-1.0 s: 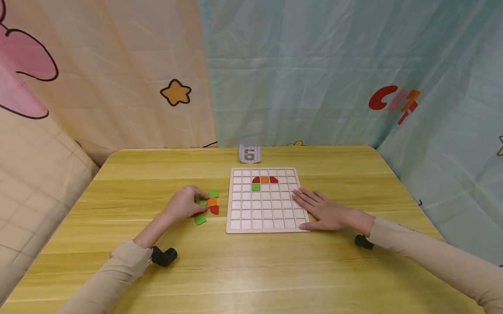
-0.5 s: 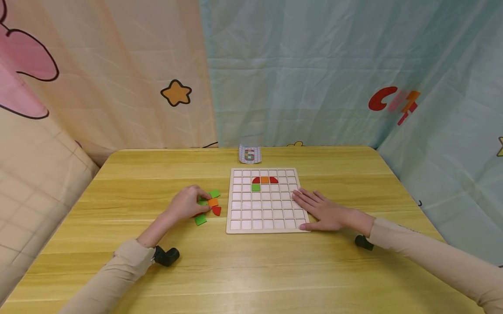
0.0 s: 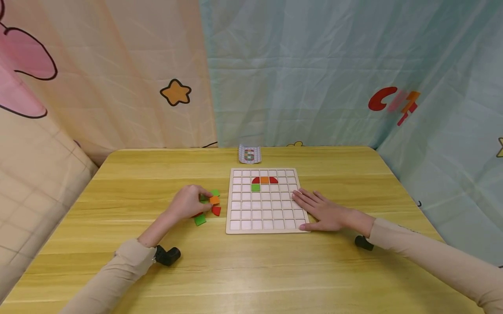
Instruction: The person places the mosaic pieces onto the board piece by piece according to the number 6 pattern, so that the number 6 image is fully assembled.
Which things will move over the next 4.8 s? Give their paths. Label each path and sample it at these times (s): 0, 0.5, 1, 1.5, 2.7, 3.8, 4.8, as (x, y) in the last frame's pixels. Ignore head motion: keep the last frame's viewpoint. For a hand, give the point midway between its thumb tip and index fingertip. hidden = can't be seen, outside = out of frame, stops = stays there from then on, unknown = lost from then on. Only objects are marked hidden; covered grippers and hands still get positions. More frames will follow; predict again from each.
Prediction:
orange square tile: (215, 200) (227, 196) (244, 194) (253, 196) stops
left hand: (210, 203) (224, 198) (241, 196) (251, 197) (252, 197) (216, 194) (213, 195)

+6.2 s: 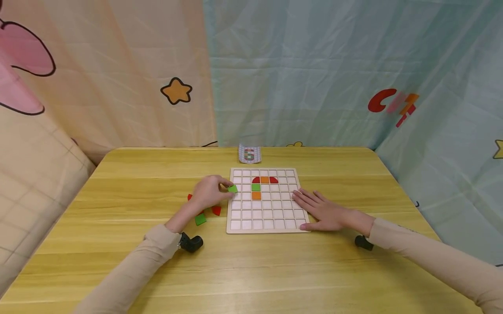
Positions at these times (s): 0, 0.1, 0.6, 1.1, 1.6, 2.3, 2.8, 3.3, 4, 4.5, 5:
green square tile: (233, 189) (235, 189) (248, 190) (259, 191) (266, 193) stops
left hand: (232, 191) (235, 192) (248, 193) (259, 194) (266, 195) (266, 196) (265, 196) (253, 193) (225, 200) (219, 209) (220, 203)

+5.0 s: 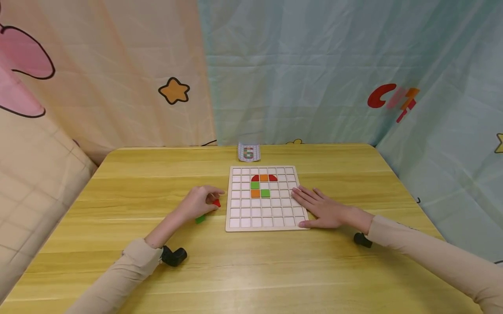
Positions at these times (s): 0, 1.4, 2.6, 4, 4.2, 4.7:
red quarter-circle tile: (216, 202) (219, 199) (258, 189) (275, 192) stops
left hand: (219, 202) (218, 201) (258, 192) (273, 193) stops

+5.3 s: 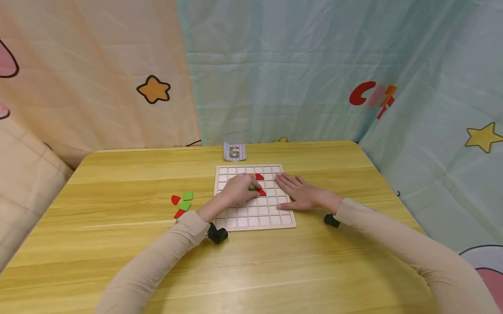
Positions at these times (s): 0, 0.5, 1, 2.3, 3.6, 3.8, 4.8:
green square tile: (188, 195) (188, 195) (188, 195) (188, 195) (190, 194) (193, 192) (232, 191)
left hand: (259, 192) (258, 191) (242, 190) (187, 194) (188, 196) (190, 195) (233, 193)

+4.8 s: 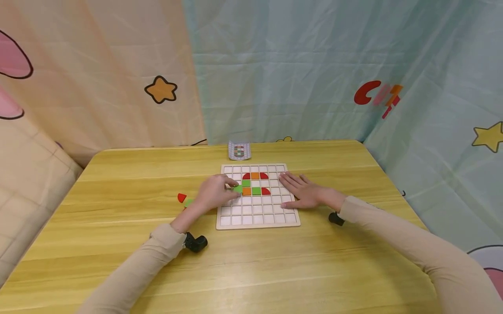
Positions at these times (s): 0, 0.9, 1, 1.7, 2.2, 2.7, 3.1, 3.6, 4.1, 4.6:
green square tile: (237, 189) (262, 196) (264, 197) stops
left hand: (238, 191) (262, 198) (264, 199) (267, 201) (265, 200) (247, 198) (228, 196) (203, 199) (186, 210) (184, 212)

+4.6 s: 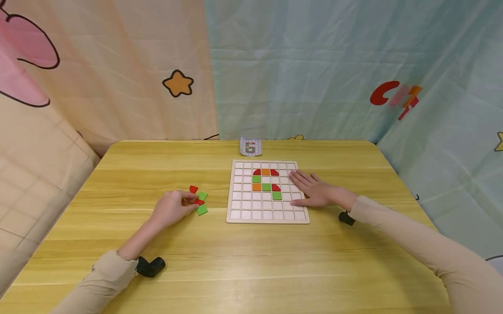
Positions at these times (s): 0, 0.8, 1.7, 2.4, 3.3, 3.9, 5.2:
red quarter-circle tile: (198, 202) (207, 202) (217, 200) (218, 201) (244, 196) (270, 202) (278, 204)
left hand: (195, 203) (202, 203) (216, 202) (214, 204) (243, 200) (269, 204) (277, 206)

